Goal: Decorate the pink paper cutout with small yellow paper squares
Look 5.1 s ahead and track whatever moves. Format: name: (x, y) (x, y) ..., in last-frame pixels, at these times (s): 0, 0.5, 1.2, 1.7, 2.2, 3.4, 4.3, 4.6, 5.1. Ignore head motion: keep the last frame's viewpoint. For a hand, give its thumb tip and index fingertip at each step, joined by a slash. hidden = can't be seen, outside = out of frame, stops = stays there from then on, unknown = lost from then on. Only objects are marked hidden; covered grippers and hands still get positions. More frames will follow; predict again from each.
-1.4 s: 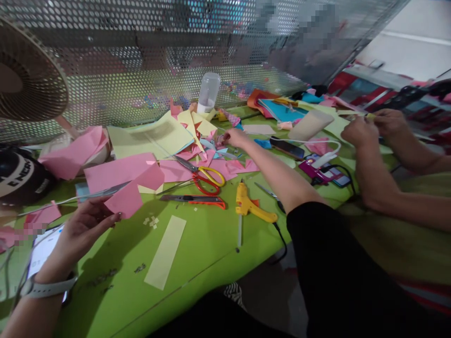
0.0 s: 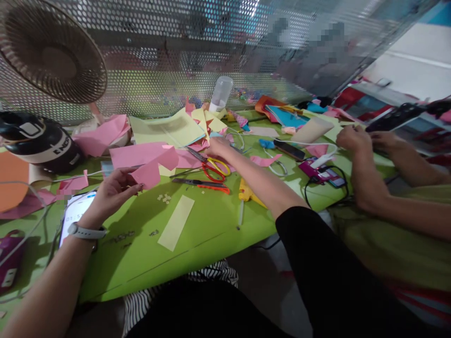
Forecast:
pink paper cutout: (155, 168) (148, 165) (116, 152) (129, 157) (147, 167) (153, 162) (143, 169) (85, 139) (102, 148)
long pink paper scrap: (134, 154) (134, 154) (149, 166) (190, 165) (164, 209) (157, 213) (157, 166) (150, 173) (126, 213)
left hand: (144, 187)/(139, 172) (137, 185)/(130, 167) (110, 177)/(96, 159) (120, 181)/(110, 165) (140, 189)/(135, 174) (141, 192)/(139, 177) (136, 187)/(126, 169) (89, 167)/(60, 150) (107, 172)/(84, 153)
right hand: (205, 154)/(209, 149) (208, 150)/(206, 150) (140, 160)/(137, 148) (180, 154)/(189, 154) (144, 195)/(150, 181) (139, 193)/(148, 179) (172, 139)/(181, 111) (159, 161)/(162, 147) (136, 199)/(134, 184)

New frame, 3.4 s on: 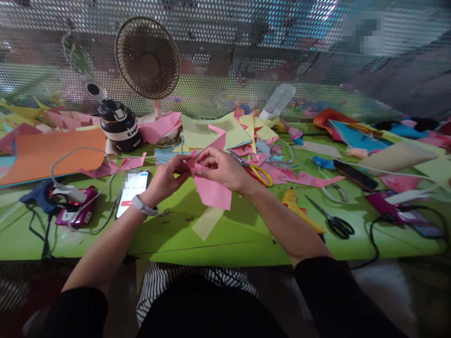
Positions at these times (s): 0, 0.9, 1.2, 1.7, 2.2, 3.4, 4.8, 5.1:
pink paper cutout: (206, 150) (197, 154) (162, 120) (171, 130) (183, 134) (164, 119) (173, 132) (183, 137)
long pink paper scrap: (213, 191) (228, 149) (202, 159) (174, 189) (184, 186) hidden (178, 171) (190, 186)
left hand: (190, 174)/(192, 161) (190, 168)/(182, 151) (160, 143)/(143, 126) (171, 150)/(157, 132) (180, 155)/(167, 135) (160, 144)/(142, 125) (173, 152)/(158, 131) (181, 156)/(168, 136)
right hand: (193, 173)/(200, 164) (238, 129)/(251, 106) (208, 152)/(212, 140) (179, 181)/(178, 168) (216, 184)/(210, 180) unknown

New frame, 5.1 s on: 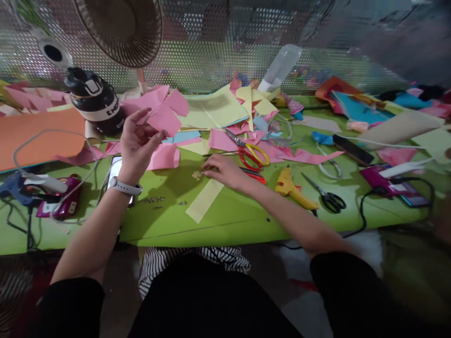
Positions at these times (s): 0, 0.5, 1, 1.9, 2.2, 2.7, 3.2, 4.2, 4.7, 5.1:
pink paper cutout: (168, 114) (178, 123) (182, 128) (189, 143) (188, 142) (188, 143) (196, 146) (197, 160) stops
metal tweezers: hidden hidden (250, 126) (232, 164) (229, 166) (226, 170) (237, 147) (223, 137) (225, 137) (233, 135)
small yellow paper square: hidden hidden hidden hidden hidden (199, 171) (203, 159) (187, 152) stops
left hand: (166, 137)/(150, 114) (176, 143)/(163, 121) (177, 147)/(169, 126) (183, 156)/(178, 139) (183, 156)/(178, 139) (184, 157)/(179, 140) (185, 158)/(183, 140) (187, 163)/(186, 145) stops
right hand: (204, 172)/(203, 172) (238, 154)/(232, 150) (232, 141)/(229, 139) (216, 169)/(214, 168) (213, 171)/(210, 168) (211, 175)/(207, 173) (224, 147)/(228, 140) (209, 141)/(215, 138) (208, 142)/(215, 139) (214, 139)/(220, 136)

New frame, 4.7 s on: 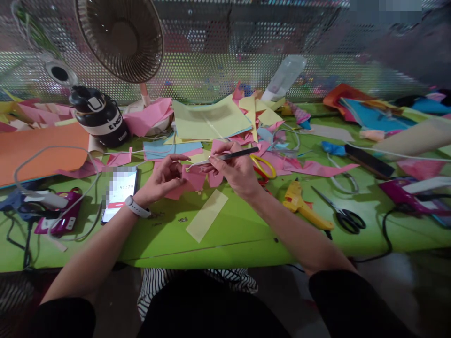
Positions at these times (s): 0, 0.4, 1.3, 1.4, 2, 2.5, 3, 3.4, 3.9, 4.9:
pink paper cutout: (199, 176) (200, 175) (202, 175) (200, 177) (195, 184) (194, 171) (192, 163) (190, 150) (192, 153) (197, 160)
yellow hot glue gun: (296, 199) (296, 199) (296, 199) (296, 199) (296, 199) (296, 199) (296, 199) (297, 198) (332, 189) (216, 180)
metal tweezers: (225, 157) (233, 156) (238, 149) (222, 164) (213, 167) (222, 150) (216, 168) stops
left hand: (187, 181)/(189, 161) (186, 180)/(187, 160) (186, 181)/(186, 160) (187, 183)/(188, 161) (194, 177)/(188, 180) (189, 174)/(186, 177) (183, 164)/(178, 166) (179, 157)/(175, 160) (181, 161)/(176, 162) (190, 171)/(191, 168)
right hand: (209, 159)/(217, 154) (215, 156)/(222, 151) (223, 153)/(215, 146) (208, 166)/(204, 159) (198, 178)/(193, 170) (216, 161)/(201, 157) (257, 162)/(237, 149) (308, 214)/(301, 202) (310, 197)/(312, 188) (204, 191)/(218, 189)

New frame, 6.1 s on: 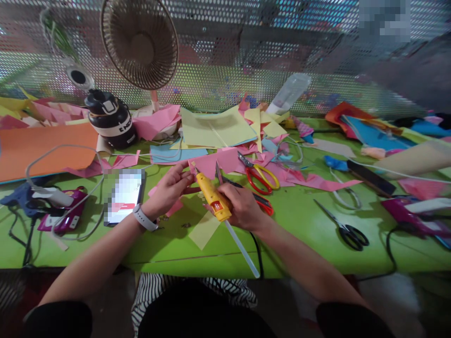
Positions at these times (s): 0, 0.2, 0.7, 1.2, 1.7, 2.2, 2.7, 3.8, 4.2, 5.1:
pink paper cutout: (210, 163) (210, 163) (211, 163) (212, 162) (207, 162) (206, 160) (203, 155) (200, 153) (199, 155) (200, 158)
yellow hot glue gun: (214, 199) (214, 199) (217, 199) (238, 184) (276, 192) (313, 214) (302, 217) stops
metal tweezers: (219, 174) (219, 174) (219, 174) (219, 174) (219, 174) (219, 174) (219, 174) (245, 160) (243, 178) (235, 189)
small yellow paper square: (192, 168) (193, 168) (194, 167) (193, 164) (189, 161) (188, 158) (184, 155) (179, 153) (180, 155) (182, 156)
left hand: (197, 175)/(199, 164) (197, 175)/(199, 164) (197, 176)/(199, 164) (196, 177)/(197, 164) (194, 172)/(193, 160) (192, 169)/(190, 159) (189, 166)/(186, 155) (185, 165)/(181, 154) (185, 166)/(181, 154) (187, 167)/(184, 156)
right hand: (207, 207)/(213, 198) (209, 207)/(214, 199) (210, 206)/(214, 198) (225, 197)/(224, 194) (259, 197)/(268, 189) (309, 220)/(306, 206) (312, 217)/(305, 206) (248, 164)/(244, 159) (235, 178)/(236, 180) (220, 189)/(220, 190)

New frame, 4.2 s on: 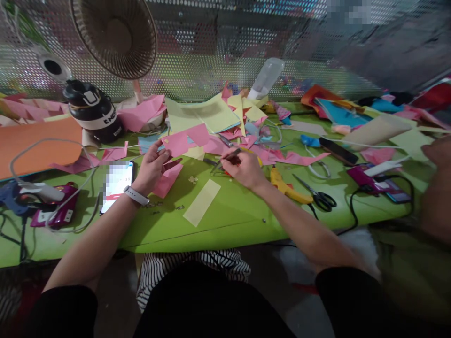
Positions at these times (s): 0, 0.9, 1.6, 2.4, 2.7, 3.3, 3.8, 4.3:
metal tweezers: (226, 158) (220, 169) (218, 170) (214, 172) (214, 172) (223, 170) (221, 173) (217, 179)
right hand: (220, 160)/(221, 161) (207, 170)/(208, 173) (205, 170)/(205, 173) (202, 172)/(202, 174) (201, 173)/(201, 175) (209, 172)/(208, 173) (207, 175)/(206, 177) (203, 183)/(201, 181)

